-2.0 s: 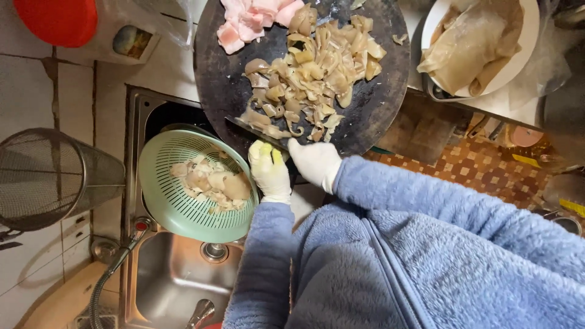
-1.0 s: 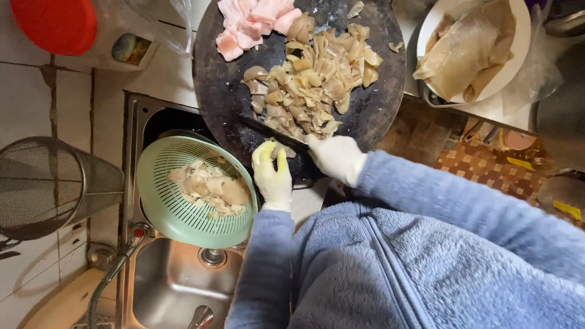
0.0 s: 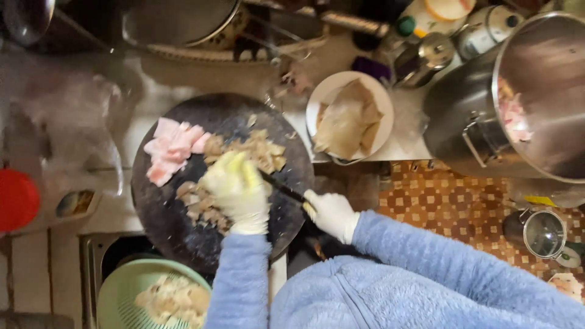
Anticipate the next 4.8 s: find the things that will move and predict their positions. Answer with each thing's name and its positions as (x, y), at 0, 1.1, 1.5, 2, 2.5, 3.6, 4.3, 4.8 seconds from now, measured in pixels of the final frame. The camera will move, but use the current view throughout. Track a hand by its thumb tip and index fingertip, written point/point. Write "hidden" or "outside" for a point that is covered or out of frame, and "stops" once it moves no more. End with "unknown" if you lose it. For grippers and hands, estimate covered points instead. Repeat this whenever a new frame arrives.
dark kitchen cleaver: (283, 188) (317, 221) (319, 221) (342, 217) (333, 208) (241, 221) (256, 202) (293, 163)
large beige sheets of pork skin: (347, 121) (355, 121) (357, 120) (375, 114) (378, 100) (185, 279) (203, 262) (249, 253)
left hand: (247, 158)/(246, 154) (339, 138)/(333, 130) (329, 119)/(329, 119) (405, 121)/(389, 93) (400, 88)/(362, 92) (186, 246)/(159, 237) (237, 239)/(185, 217) (253, 204)/(227, 161)
right hand: (305, 206)/(307, 196) (329, 231)/(327, 222) (333, 233)/(332, 225) (343, 228)/(345, 225) (350, 225)/(353, 224) (275, 228)/(270, 219) (294, 221)/(291, 210) (314, 191)/(316, 176)

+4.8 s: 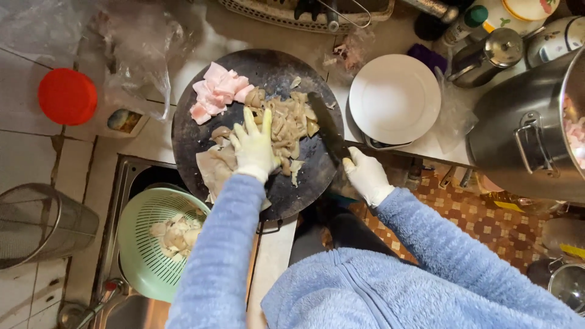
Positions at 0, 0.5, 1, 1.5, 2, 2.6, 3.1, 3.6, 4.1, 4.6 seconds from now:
dark kitchen cleaver: (327, 128) (306, 150) (298, 149) (296, 138) (421, 123) (452, 100) (407, 103) (298, 101) (334, 136) (310, 154)
pile of chopped beige pork skin: (283, 126) (281, 128) (268, 122) (258, 111) (384, 90) (392, 100) stops
left hand: (279, 160)/(266, 111) (284, 135)/(281, 107) (276, 135)/(258, 110) (268, 112)/(250, 88) (404, 99)/(397, 65) (397, 83)/(402, 60) (380, 106)/(371, 69) (261, 144)/(243, 109) (277, 161)/(272, 129) (290, 154)/(268, 111)
right hand: (342, 159)/(347, 148) (318, 172)/(318, 164) (310, 177)/(309, 164) (318, 170)/(311, 160) (427, 151)/(421, 137) (456, 137)/(456, 128) (410, 142)/(404, 138) (327, 118)/(319, 109) (364, 163)/(358, 151) (322, 176)/(318, 164)

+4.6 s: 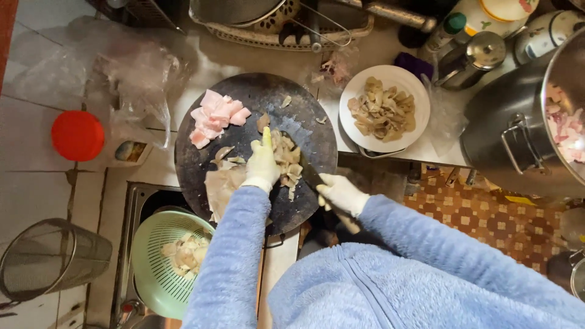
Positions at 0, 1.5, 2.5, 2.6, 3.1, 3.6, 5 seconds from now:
dark kitchen cleaver: (305, 168) (433, 104) (390, 128) (388, 132) (399, 128) (399, 126) (306, 154)
left hand: (286, 170)/(263, 130) (384, 119)/(366, 76) (359, 115)/(357, 91) (369, 116)/(353, 87) (356, 112)/(365, 93) (285, 103)/(289, 100) (292, 143)/(293, 144)
right hand: (318, 189)/(315, 177) (435, 138)/(431, 132) (403, 164)/(397, 163) (403, 166)/(397, 171) (409, 160)/(404, 164) (407, 162)/(403, 171) (332, 185)/(332, 174)

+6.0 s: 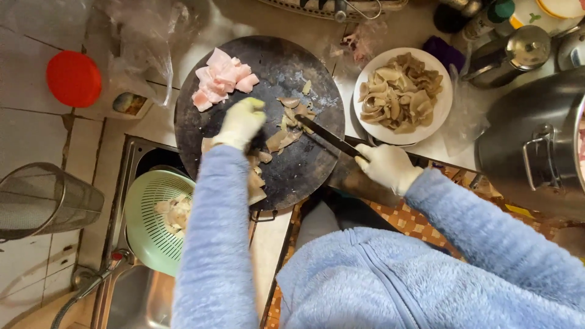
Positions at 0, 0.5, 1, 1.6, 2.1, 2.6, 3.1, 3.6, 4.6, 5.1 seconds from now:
dark kitchen cleaver: (329, 137) (282, 148) (290, 142) (285, 128) (294, 137) (290, 129) (286, 167) (307, 132) (282, 159) (270, 142)
large beige sheets of pork skin: (250, 181) (250, 181) (250, 181) (250, 181) (250, 181) (250, 181) (239, 176) (219, 161) (231, 171) (258, 154)
left hand: (262, 114)/(265, 105) (274, 148)/(274, 146) (272, 134)/(267, 129) (283, 137)/(282, 133) (270, 123)/(274, 122) (302, 149)/(302, 144) (241, 154)/(244, 150) (273, 142)/(266, 120) (215, 152)/(195, 147) (243, 143)/(235, 132)
right hand: (357, 160)/(358, 151) (313, 171)/(310, 160) (322, 170)/(321, 159) (313, 158)/(310, 147) (324, 168)/(323, 162) (316, 158)/(318, 151) (318, 187)/(319, 179) (332, 163)/(335, 150) (311, 178)/(313, 169) (304, 167)/(303, 159)

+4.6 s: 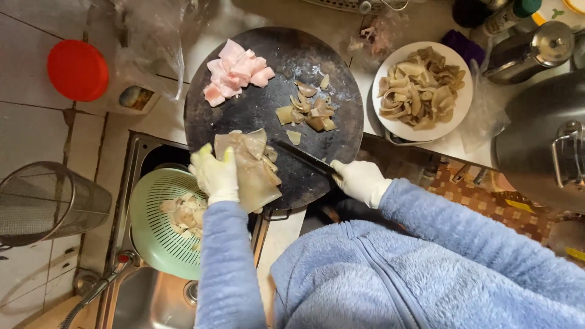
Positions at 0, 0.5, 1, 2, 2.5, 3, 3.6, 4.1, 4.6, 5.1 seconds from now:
dark kitchen cleaver: (303, 158) (292, 140) (268, 126) (261, 139) (282, 145) (293, 143) (299, 125) (315, 110) (315, 112) (294, 126)
large beige sheets of pork skin: (249, 170) (278, 152) (261, 151) (251, 162) (263, 169) (259, 171) (253, 164) (248, 148) stops
beige pork skin strips: hidden hidden (270, 123) (270, 123) (270, 123) (270, 123) (270, 123) (283, 124) (287, 125) (289, 124)
left hand: (231, 150)/(210, 145) (262, 141)/(254, 130) (271, 143)/(267, 133) (263, 151)/(255, 142) (262, 150)/(252, 138) (268, 151)/(240, 128) (257, 151)/(254, 145) (285, 146)/(274, 104) (290, 135)/(259, 106) (299, 141)/(282, 118)
right hand: (334, 177)/(335, 168) (328, 166)/(327, 158) (302, 151)/(298, 140) (296, 162)/(291, 155) (321, 173)/(318, 162) (322, 170)/(326, 159) (325, 159)/(327, 143) (337, 148)/(339, 133) (340, 143)/(344, 133) (329, 160)/(326, 146)

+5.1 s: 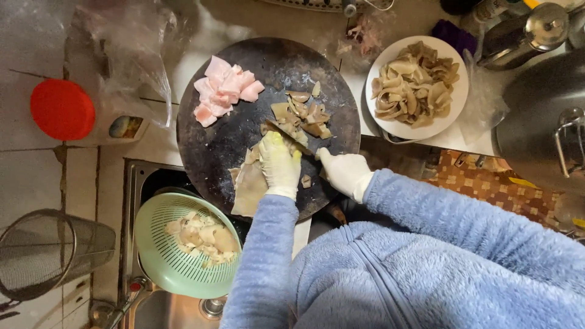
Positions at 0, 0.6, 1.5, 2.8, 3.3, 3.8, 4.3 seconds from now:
dark kitchen cleaver: (291, 139) (305, 143) (283, 135) (280, 144) (278, 141) (307, 136) (300, 142)
beige pork skin strips: (285, 139) (274, 130) (273, 136) (271, 144) (272, 143) (287, 144) (280, 141)
left hand: (298, 153)/(278, 133) (284, 138)/(268, 126) (281, 145)/(269, 132) (280, 157)/(263, 142) (279, 149)/(276, 151) (289, 138)/(280, 137) (291, 153)/(270, 133)
right hand: (329, 170)/(325, 156) (336, 167)/(334, 156) (322, 160)/(316, 149) (322, 167)/(320, 155) (317, 164)/(313, 156) (336, 164)/(341, 153) (329, 170)/(334, 162)

